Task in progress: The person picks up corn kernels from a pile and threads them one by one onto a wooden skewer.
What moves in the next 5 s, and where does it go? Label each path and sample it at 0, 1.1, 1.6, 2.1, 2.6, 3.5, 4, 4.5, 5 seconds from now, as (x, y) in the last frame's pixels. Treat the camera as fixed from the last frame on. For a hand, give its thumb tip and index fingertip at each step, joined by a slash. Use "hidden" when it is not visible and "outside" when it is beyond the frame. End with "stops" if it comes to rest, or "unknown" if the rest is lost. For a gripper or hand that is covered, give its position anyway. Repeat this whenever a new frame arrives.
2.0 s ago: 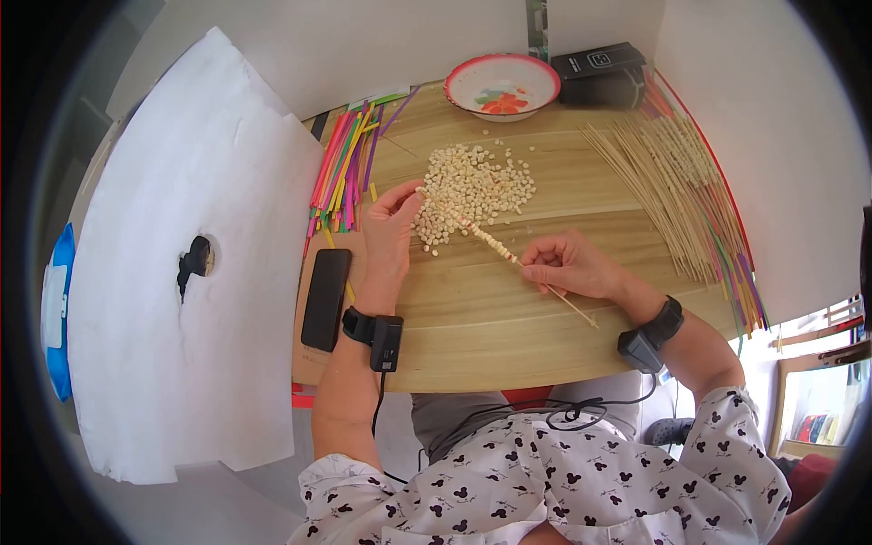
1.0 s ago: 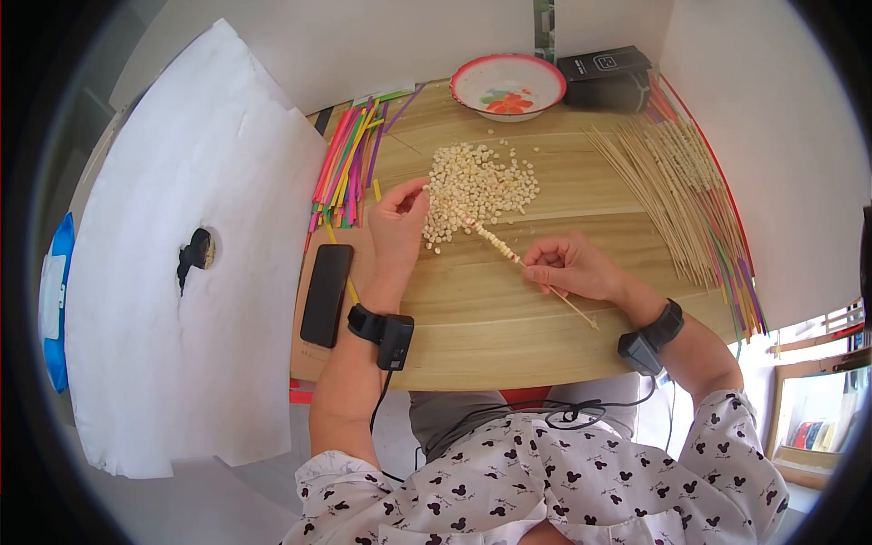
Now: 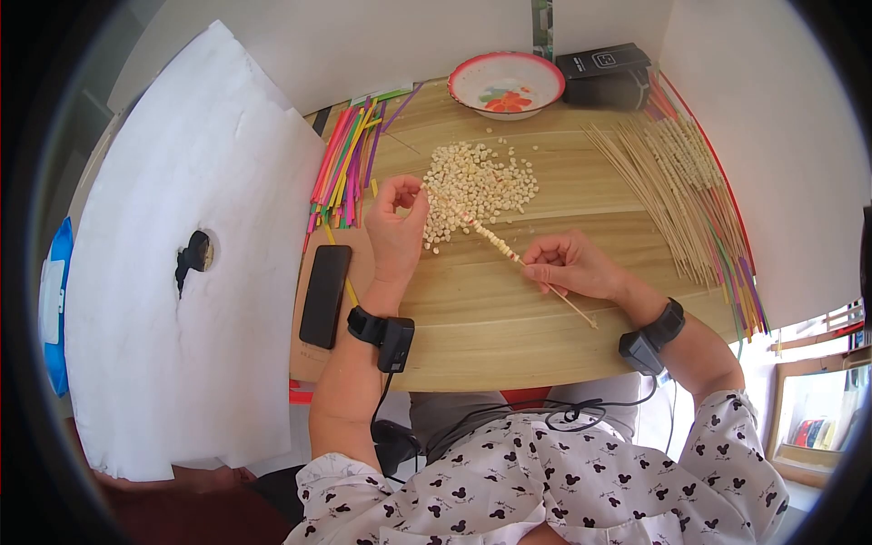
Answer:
wooden skewer with corn kernels: hidden (512, 251) (513, 250) (513, 253) (511, 242) (523, 233) (524, 234) (512, 244) (501, 245)
pale corn kernel: (424, 187) (446, 195) (452, 195) hidden hidden hidden hidden hidden hidden
left hand: (423, 194)/(419, 185) (444, 203)/(442, 194) (447, 205)/(446, 193) (442, 209)/(441, 196) (438, 211)/(438, 196) (467, 235)/(467, 225) (461, 233)/(462, 224) (407, 188)/(412, 179) (406, 190)/(409, 179)

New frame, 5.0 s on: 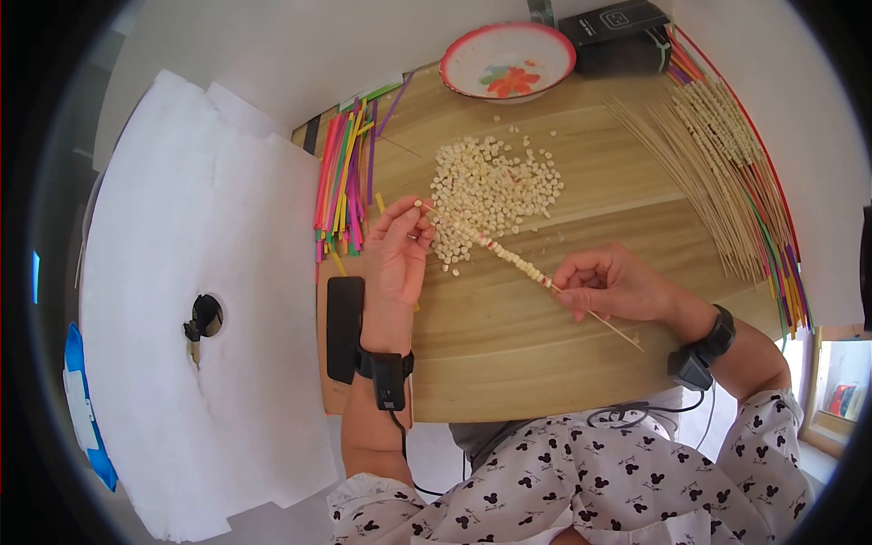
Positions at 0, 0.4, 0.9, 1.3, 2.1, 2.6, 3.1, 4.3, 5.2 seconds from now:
wooden skewer with corn kernels: (529, 270) (531, 271) (531, 269) (532, 272) (533, 274) (533, 274) (533, 273) hidden (551, 259)
pale corn kernel: (417, 203) (423, 203) (423, 203) (423, 204) (427, 205) (429, 205) (434, 207) (461, 216) hidden
left hand: (411, 213)/(412, 198) (416, 212)/(416, 197) (419, 213)/(417, 200) (421, 213)/(416, 201) (425, 215)/(418, 205) (428, 215)/(422, 206) (431, 215)/(425, 205) (456, 226)/(453, 211) (476, 245)/(474, 233)

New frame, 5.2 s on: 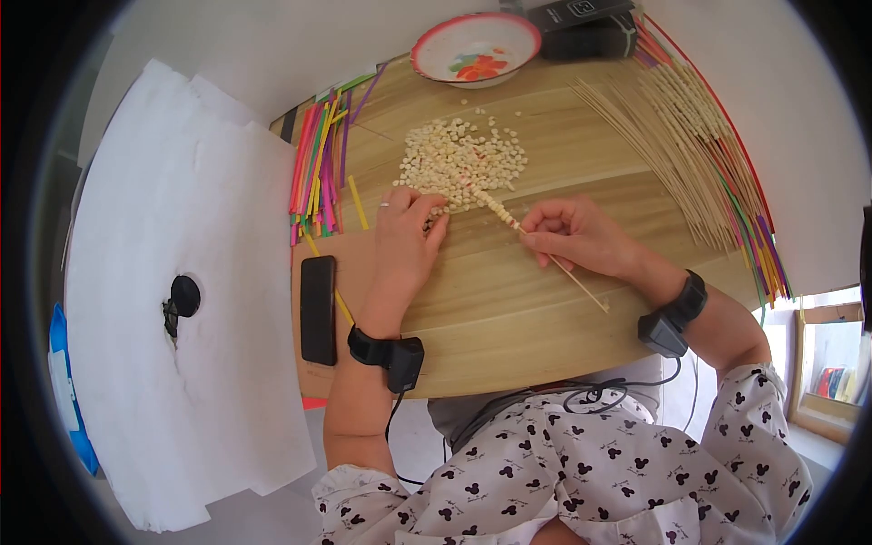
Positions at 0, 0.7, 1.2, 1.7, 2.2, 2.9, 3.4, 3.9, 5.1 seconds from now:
wooden skewer with corn kernels: (514, 225) (511, 233) (522, 249) (519, 247) (518, 248) (508, 244) (499, 243) stops
pale corn kernel: hidden (402, 183) (390, 183) (379, 178) (375, 175) (392, 179) stops
left hand: (442, 216)/(440, 205) (399, 192)/(398, 179) (389, 190)/(389, 176) (378, 184)/(378, 170) (371, 182)/(373, 169) (390, 186)/(389, 173) (393, 188)/(392, 175) (398, 190)/(395, 178) (389, 185)/(393, 170)
right hand: (527, 238)/(527, 243) (531, 250)/(530, 251) (536, 265)/(536, 267) (532, 265)/(530, 264) (530, 261)/(526, 260) (528, 262)/(528, 264) stops

